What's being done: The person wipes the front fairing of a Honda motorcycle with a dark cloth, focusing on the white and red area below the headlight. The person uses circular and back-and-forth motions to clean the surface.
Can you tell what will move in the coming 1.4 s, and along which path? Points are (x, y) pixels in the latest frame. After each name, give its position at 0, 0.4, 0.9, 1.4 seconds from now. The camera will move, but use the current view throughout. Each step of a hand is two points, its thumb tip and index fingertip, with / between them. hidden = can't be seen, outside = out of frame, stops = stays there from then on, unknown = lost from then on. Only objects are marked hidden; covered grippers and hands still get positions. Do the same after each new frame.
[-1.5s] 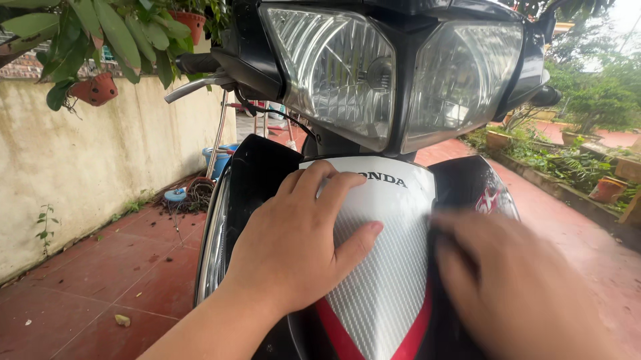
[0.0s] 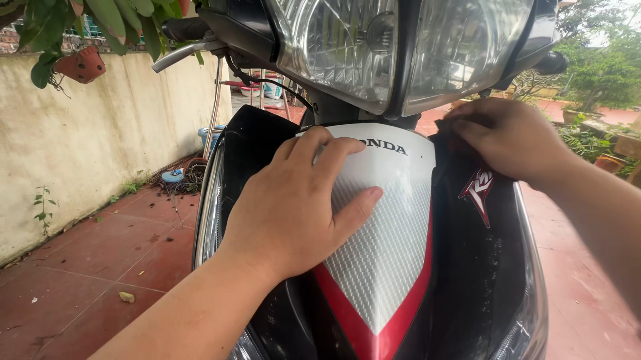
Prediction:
dark cloth: (456, 130) (463, 205) (454, 222) (459, 220)
right hand: (463, 132)/(453, 129) (470, 210)/(446, 185) (468, 238)/(438, 211) (458, 237)/(439, 203)

